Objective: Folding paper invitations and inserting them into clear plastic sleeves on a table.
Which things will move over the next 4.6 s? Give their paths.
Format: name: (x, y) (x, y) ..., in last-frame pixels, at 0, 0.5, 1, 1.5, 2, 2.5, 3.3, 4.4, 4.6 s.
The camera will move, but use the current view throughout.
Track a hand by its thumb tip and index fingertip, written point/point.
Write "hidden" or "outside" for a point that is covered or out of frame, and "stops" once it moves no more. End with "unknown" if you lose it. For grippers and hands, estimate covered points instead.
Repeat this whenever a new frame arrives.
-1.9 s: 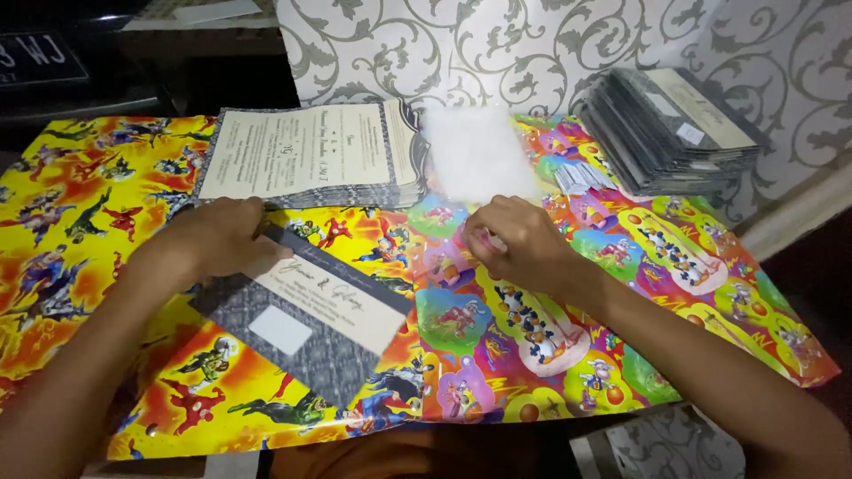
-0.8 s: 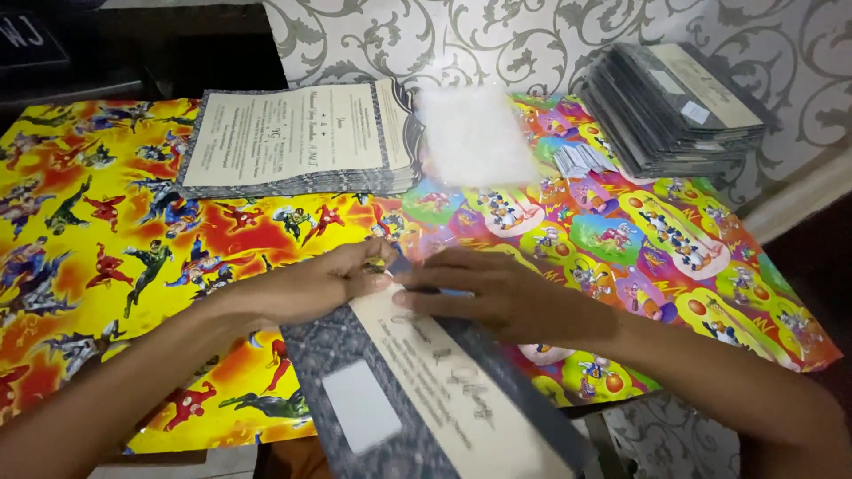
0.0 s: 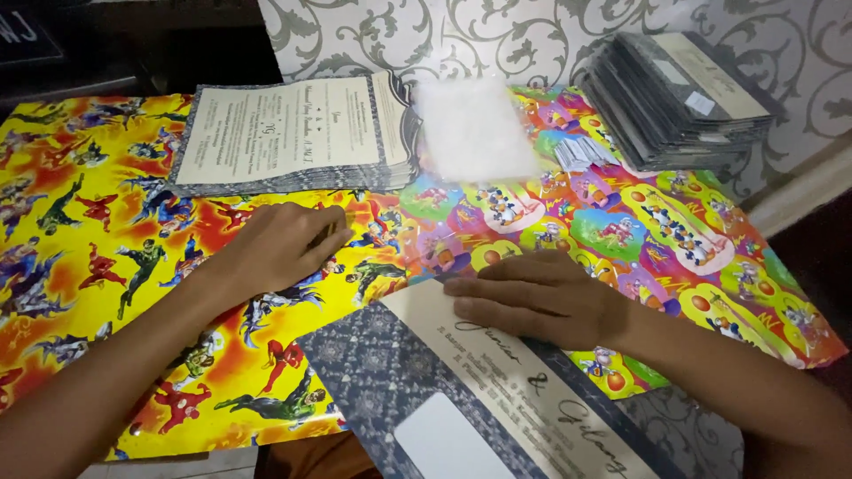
folded navy and cream invitation: (479, 406) (485, 397) (483, 394) (490, 388) (486, 390) (465, 349) (437, 277) (450, 233) (451, 237)
left hand: (344, 234)/(343, 226) (344, 235)/(345, 226) (345, 235)/(345, 229) (345, 235)/(346, 227) (345, 234)/(344, 226) (333, 241)/(343, 216) (359, 244)/(376, 238) (384, 249)/(379, 249) (383, 249)/(381, 258)
right hand: (480, 318)/(453, 315) (485, 318)/(465, 302) (484, 319)/(466, 308) (488, 317)/(470, 299) (490, 318)/(474, 304) (481, 276)/(459, 249) (476, 215)/(441, 199) (476, 185)/(460, 190) (491, 188)/(478, 197)

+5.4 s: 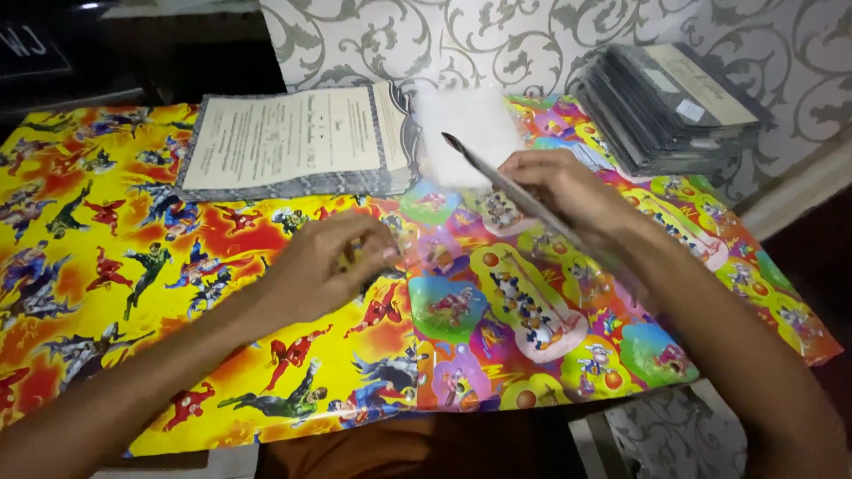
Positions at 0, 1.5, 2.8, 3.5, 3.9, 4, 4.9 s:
folded navy and cream invitation: (526, 202) (546, 292) (526, 272) (519, 275) (512, 284) (510, 290) (491, 280)
clear plastic sleeve: hidden (407, 198) (390, 195) (392, 200) (392, 202) (392, 203) (400, 200)
left hand: (388, 258)/(392, 253) (421, 248)/(422, 238) (422, 245)/(424, 239) (421, 245)/(422, 239) (415, 249)/(414, 245) (417, 248)/(416, 242) (409, 230)/(393, 229)
right hand: (508, 176)/(494, 191) (509, 236)/(511, 255) (517, 216)/(505, 224) (525, 221)/(510, 223) (515, 229)/(516, 232) (519, 233)/(512, 231) (510, 242)/(502, 230)

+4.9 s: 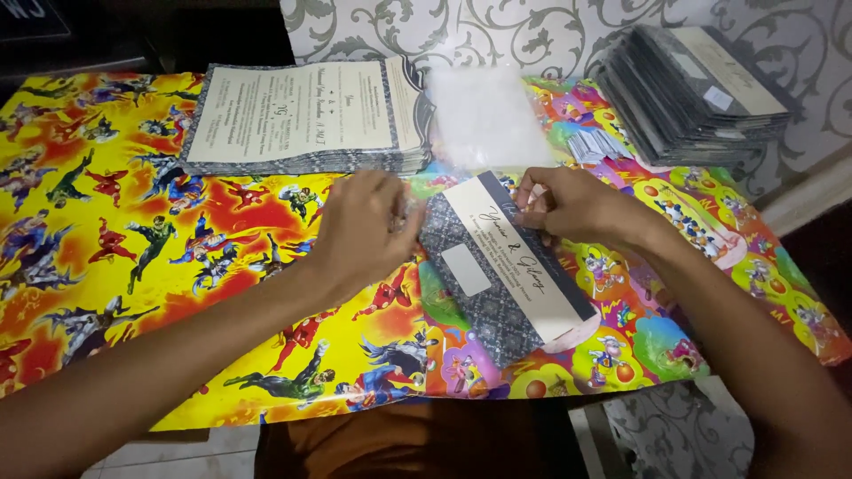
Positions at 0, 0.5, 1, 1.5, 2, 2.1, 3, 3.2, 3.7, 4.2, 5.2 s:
folded navy and cream invitation: (503, 266) (491, 252) (481, 240) (480, 240) (467, 221) (463, 210) (443, 183) (440, 182) (430, 169) (420, 157) (428, 128)
clear plastic sleeve: (413, 180) (421, 169) (416, 161) (414, 162) (419, 155) (418, 153) (414, 142) (415, 142) (415, 141) (414, 143) (428, 128)
left hand: (421, 211)/(403, 210) (395, 193)/(393, 192) (409, 199)/(404, 198) (418, 197)/(392, 205) (416, 198)/(392, 202) (416, 199)/(389, 204) (419, 204)/(398, 205) (417, 204)/(397, 205) (421, 204)/(400, 204) (420, 205)/(401, 203) (408, 197)/(403, 176)
right hand: (525, 228)/(517, 215) (522, 224)/(517, 210) (529, 216)/(524, 201) (544, 333)/(473, 241) (518, 308)/(483, 229) (512, 294)/(482, 217) (493, 273)/(469, 199) (496, 260)/(476, 204) (487, 238)/(478, 205) (478, 224)/(480, 206) (506, 200)/(507, 197)

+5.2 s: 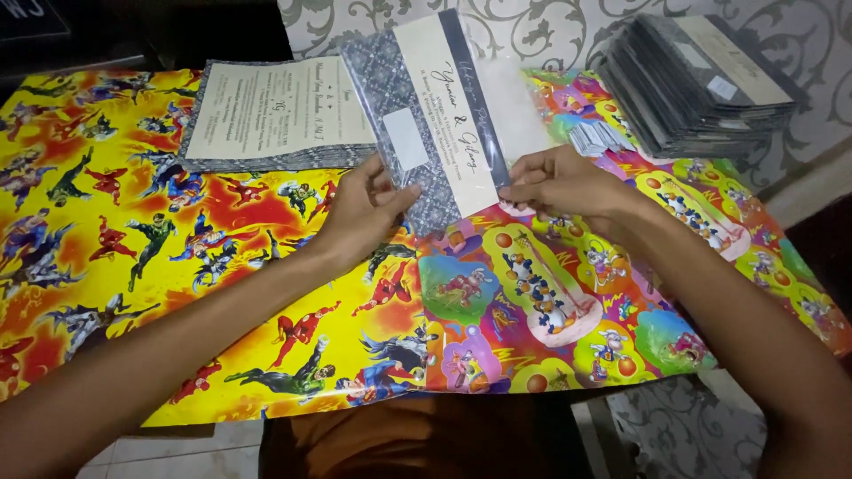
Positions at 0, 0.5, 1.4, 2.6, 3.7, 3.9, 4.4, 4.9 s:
folded navy and cream invitation: (426, 122) (429, 122) (425, 114) (425, 115) (457, 176) stops
clear plastic sleeve: (426, 122) (429, 124) (425, 118) (425, 119) (457, 179) stops
left hand: (407, 193)/(401, 172) (427, 227)/(408, 168) (419, 221)/(400, 161) (419, 217)/(383, 143) (428, 223)/(432, 208) (441, 261)/(445, 231) (429, 239)/(443, 227) (429, 238)/(438, 233)
right hand: (506, 195)/(506, 192) (503, 191)/(506, 190) (505, 185)/(507, 182) (501, 188)/(499, 165) (478, 274)/(478, 236) (492, 251)/(479, 243) (500, 254)/(487, 236) (503, 248)/(498, 251)

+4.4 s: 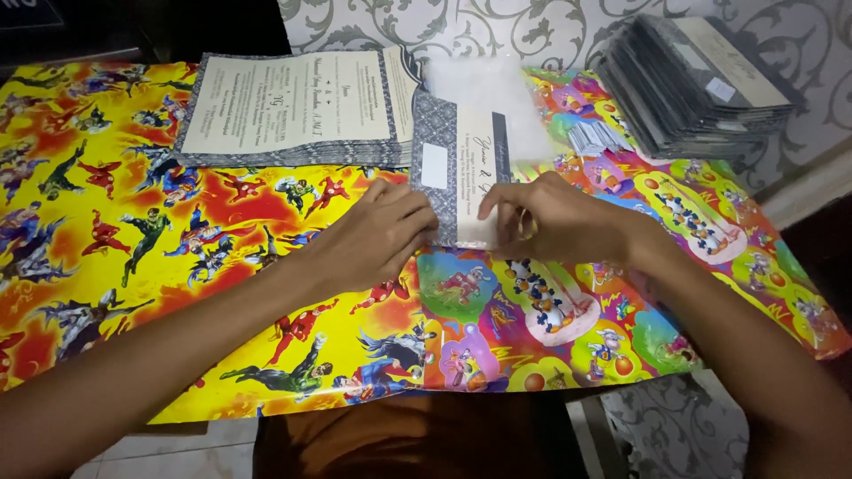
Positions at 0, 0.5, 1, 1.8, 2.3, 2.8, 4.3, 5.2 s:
small white paper slip: hidden hidden hidden hidden (616, 134) (635, 112) (454, 234) (471, 208)
left hand: (429, 237)/(443, 225) (429, 235)/(437, 231) (437, 246)/(442, 237) (437, 233)/(431, 228) (438, 236)/(430, 230) (440, 234)/(434, 226) (442, 226)/(432, 237) (436, 245)/(443, 229)
right hand: (500, 253)/(487, 235) (503, 247)/(497, 249) (501, 220)/(492, 225) (615, 172)/(615, 139) (615, 168)/(618, 130) (662, 124)/(649, 103) (475, 233)/(459, 208) (498, 235)/(480, 218)

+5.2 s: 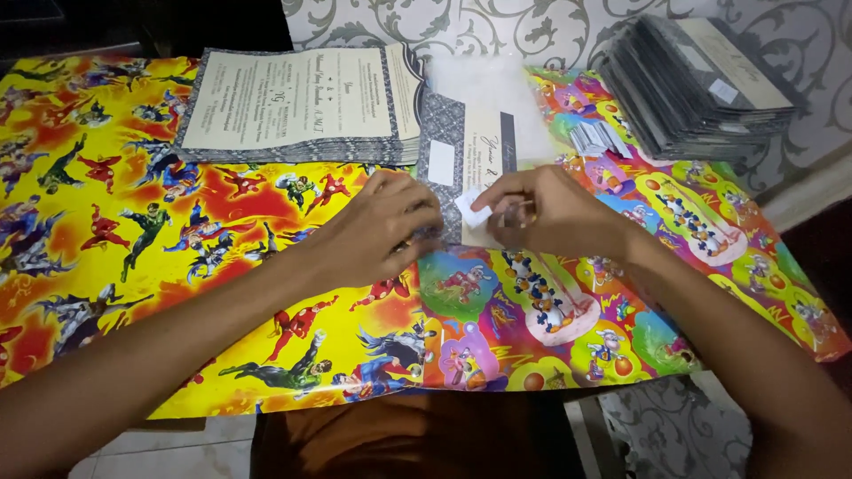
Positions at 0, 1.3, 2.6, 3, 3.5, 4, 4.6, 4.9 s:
small white paper slip: (473, 206) (486, 242) (480, 263) (481, 265) (482, 269) (492, 277) (494, 243) (463, 253)
left hand: (437, 243)/(445, 227) (435, 245)/(438, 235) (439, 236)/(446, 220) (438, 235)/(443, 226) (428, 230)/(439, 217) (437, 232)/(448, 208) (442, 221)/(439, 212) (442, 220)/(442, 210)
right hand: (499, 233)/(482, 216) (499, 248)/(484, 247) (506, 270)/(482, 257) (508, 272)/(484, 257) (505, 277)/(483, 269) (517, 286)/(495, 282) (493, 247)/(484, 242) (476, 262)/(475, 260)

